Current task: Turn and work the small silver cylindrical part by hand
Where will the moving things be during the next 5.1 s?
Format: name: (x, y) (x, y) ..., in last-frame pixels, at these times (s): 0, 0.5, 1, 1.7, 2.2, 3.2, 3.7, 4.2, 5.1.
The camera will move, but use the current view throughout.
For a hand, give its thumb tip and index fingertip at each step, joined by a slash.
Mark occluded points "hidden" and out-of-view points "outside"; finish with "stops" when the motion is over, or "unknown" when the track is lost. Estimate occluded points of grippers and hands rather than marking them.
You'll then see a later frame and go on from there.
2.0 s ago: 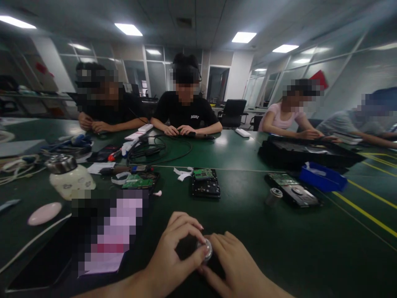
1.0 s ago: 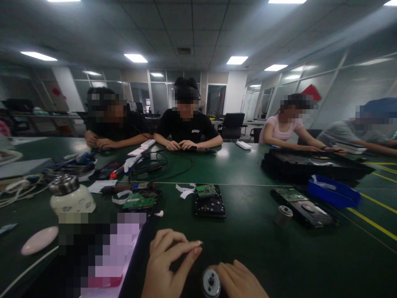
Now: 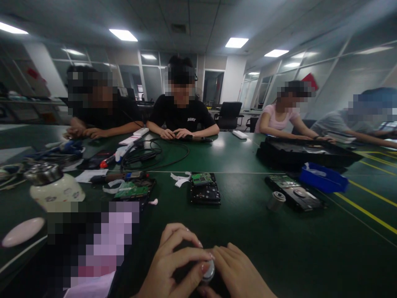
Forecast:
left hand: (203, 262)/(213, 259) (199, 275)/(213, 258) (201, 264)/(212, 262) (194, 240)/(197, 236) (205, 263)/(211, 260) (206, 260)/(207, 265) (202, 261)/(209, 257) (183, 232)/(186, 226) (203, 262)/(208, 256)

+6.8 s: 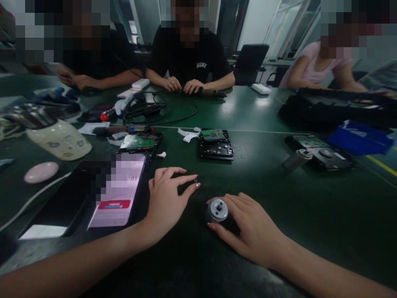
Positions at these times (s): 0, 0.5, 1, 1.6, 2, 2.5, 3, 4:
left hand: (195, 183)/(197, 177) (222, 209)/(226, 205) (220, 208)/(229, 202) (197, 176)/(200, 174) (198, 178)/(200, 176) (222, 210)/(224, 205) (217, 210)/(229, 206) (200, 183)/(202, 179)

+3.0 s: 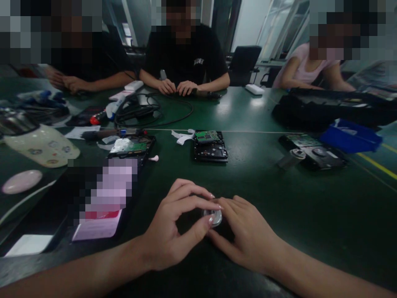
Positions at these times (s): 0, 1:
left hand: (209, 216)/(220, 211) (193, 187)/(195, 183)

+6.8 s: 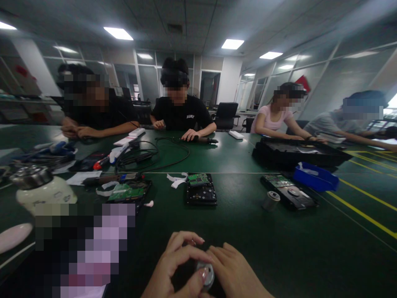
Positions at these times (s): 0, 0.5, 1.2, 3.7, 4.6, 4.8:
left hand: (200, 269)/(212, 261) (202, 271)/(212, 268) (188, 240)/(190, 237) (191, 242)/(194, 237) (209, 269)/(208, 262) (207, 267)/(207, 265)
right hand: outside/(199, 268) outside/(203, 276) outside/(198, 272) unknown

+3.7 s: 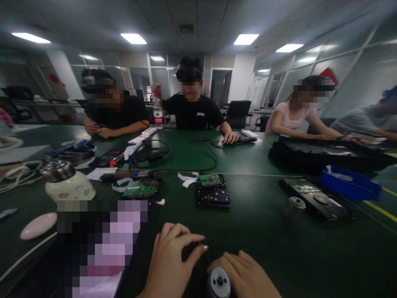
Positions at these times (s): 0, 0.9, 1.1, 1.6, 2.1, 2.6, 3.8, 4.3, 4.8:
left hand: (202, 249)/(206, 243) (225, 284)/(223, 275) (222, 282)/(222, 279) (213, 281)/(226, 270) (216, 277)/(222, 282) (195, 236)/(197, 236) (218, 282)/(220, 287) (219, 278)/(219, 287) (215, 281)/(223, 273)

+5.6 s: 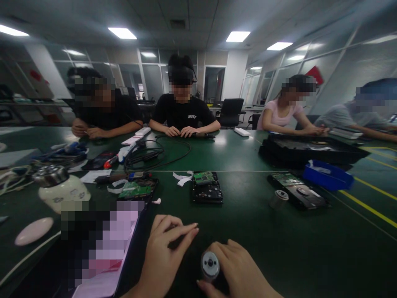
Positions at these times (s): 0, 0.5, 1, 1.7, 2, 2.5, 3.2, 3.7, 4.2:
left hand: (196, 234)/(200, 229) (209, 258)/(214, 258) (210, 263)/(214, 262) (208, 261)/(218, 262) (211, 260)/(209, 268) (209, 263)/(215, 266) (191, 229)/(193, 220) (206, 251)/(208, 254) (214, 262)/(214, 261)

